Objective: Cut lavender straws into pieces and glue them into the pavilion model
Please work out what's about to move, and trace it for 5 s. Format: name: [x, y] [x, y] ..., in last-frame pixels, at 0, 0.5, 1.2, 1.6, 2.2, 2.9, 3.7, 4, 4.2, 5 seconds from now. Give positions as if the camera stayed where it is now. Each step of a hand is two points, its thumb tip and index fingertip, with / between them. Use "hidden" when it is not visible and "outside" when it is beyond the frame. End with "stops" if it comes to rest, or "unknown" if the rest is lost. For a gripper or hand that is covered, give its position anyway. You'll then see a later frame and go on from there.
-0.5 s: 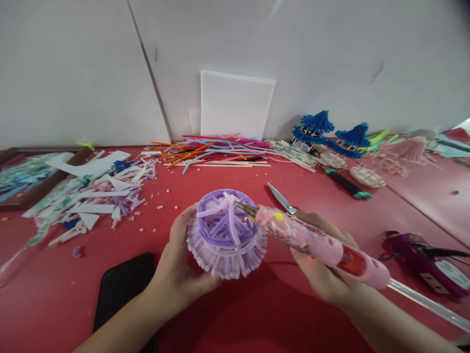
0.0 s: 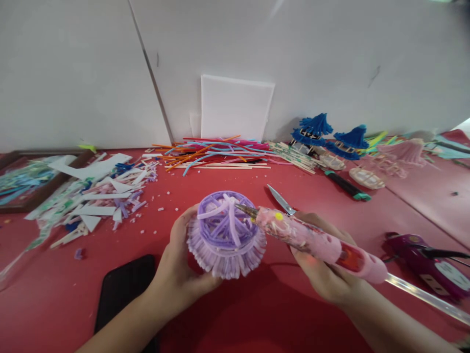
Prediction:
lavender pavilion model: [227, 234] [216, 229] [203, 221] [202, 219] [202, 219] [202, 220] [168, 198] [155, 196] [145, 195] [203, 219]
pink hot glue gun: [317, 243] [314, 248] [309, 254] [307, 250] [306, 251] [307, 254] [316, 198] [337, 204] stops
pile of cut lavender straws: [240, 236] [240, 236] [240, 236] [240, 236] [240, 236] [240, 236] [240, 236] [240, 236] [232, 237] [245, 203]
left hand: [222, 263]/[202, 209] [216, 254]/[182, 205] [209, 245]/[178, 211] [209, 247]/[180, 211] [210, 242]/[179, 209] [206, 249]/[175, 210] [187, 216]/[165, 200] [178, 210]/[151, 194] [170, 209]/[142, 195] [211, 240]/[166, 203]

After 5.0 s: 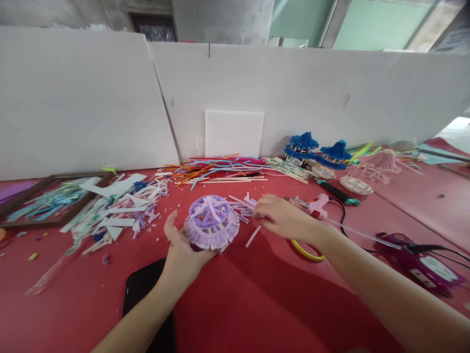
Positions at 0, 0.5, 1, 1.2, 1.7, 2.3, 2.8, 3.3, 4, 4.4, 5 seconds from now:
lavender pavilion model: [211, 224] [214, 227] [220, 229] [223, 236] stops
lavender straw piece: hidden [253, 201] [235, 178] [230, 184] [240, 189] [248, 209] [236, 212] [235, 211] [233, 217] stops
left hand: [219, 241]/[181, 212] [220, 253]/[177, 221] [228, 234]/[189, 200] [232, 252]/[193, 199] [219, 193]/[221, 191] [225, 208]/[224, 215] [212, 206]/[215, 217] [208, 198]/[220, 207] [210, 199]/[217, 211] [209, 201]/[216, 211] [206, 201]/[218, 211]
right hand: [260, 220]/[253, 220] [257, 201]/[255, 202] [242, 186]/[234, 181] [241, 187]/[236, 176] [235, 191]/[237, 191] [230, 220]/[235, 215] [243, 215]/[236, 219] [254, 217]/[241, 226] [258, 225]/[246, 229] [259, 226]/[247, 231] [259, 226]/[245, 232]

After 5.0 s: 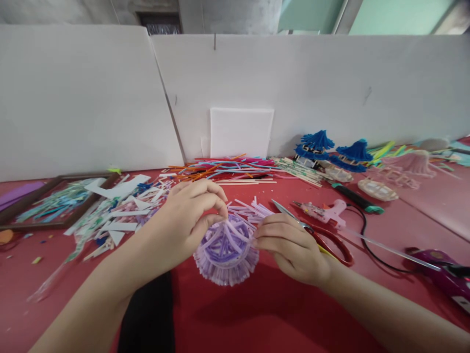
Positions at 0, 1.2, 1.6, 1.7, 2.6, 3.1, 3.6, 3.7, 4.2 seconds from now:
lavender straw piece: [239, 233] [240, 235] [240, 234] [240, 234] [238, 234] [237, 240] stops
left hand: [210, 210]/[223, 222] [226, 225]/[238, 215] [213, 219]/[228, 209] [213, 220]/[226, 210] [227, 232]/[223, 205] [229, 244]/[230, 214] [225, 242]/[232, 213] [224, 241]/[230, 210] [234, 236]/[232, 212]
right hand: [270, 241]/[254, 248] [268, 242]/[252, 246] [268, 242]/[252, 247] [268, 242]/[252, 247] [265, 245]/[252, 249] [256, 262]/[249, 258] [255, 268]/[247, 264] [255, 266]/[247, 264] [262, 259]/[250, 262]

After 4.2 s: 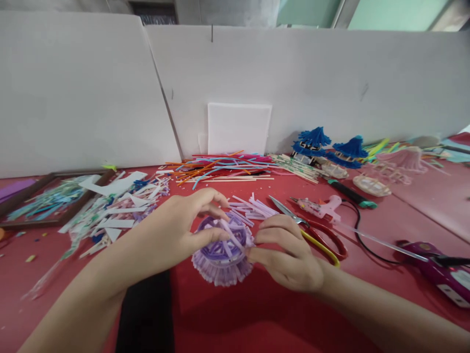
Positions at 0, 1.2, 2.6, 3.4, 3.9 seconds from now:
left hand: [232, 231]/[230, 208] [222, 236]/[231, 217] [220, 233]/[232, 219] [233, 227]/[233, 217] [233, 226]/[236, 214]
right hand: [260, 253]/[248, 257] [249, 262]/[242, 264] [224, 224]/[221, 229] [247, 262]/[244, 267] [249, 265]/[243, 266]

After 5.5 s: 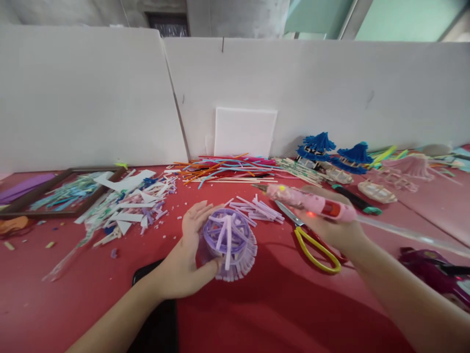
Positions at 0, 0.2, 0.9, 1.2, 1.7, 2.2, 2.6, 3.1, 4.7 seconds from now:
pink hot glue gun: hidden [290, 218] [290, 254] [289, 254] [291, 253] [295, 243] [309, 264] [303, 260] [316, 234]
left hand: [217, 257]/[214, 207] [217, 261]/[211, 208] [219, 252]/[213, 219] [218, 253]/[214, 220] [218, 254]/[213, 219] stops

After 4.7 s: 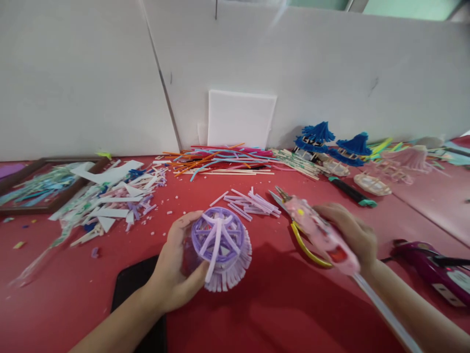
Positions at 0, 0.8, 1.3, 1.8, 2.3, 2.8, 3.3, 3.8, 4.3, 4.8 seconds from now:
pink hot glue gun: [320, 233] [307, 207] [343, 219] [343, 219] [343, 219] [343, 219] [343, 219] hidden hidden hidden
lavender straw piece: hidden hidden hidden [256, 198] [251, 196] [272, 195] [272, 209] [256, 230] [258, 232] [249, 250]
right hand: [312, 233]/[307, 214] [324, 214]/[311, 201] [272, 203]/[267, 205] [253, 200]/[256, 200] [251, 201]/[251, 212] [258, 199]/[260, 205] [256, 223]/[259, 215] [267, 248]/[272, 242] [278, 239]/[285, 235] [278, 261]/[274, 275]

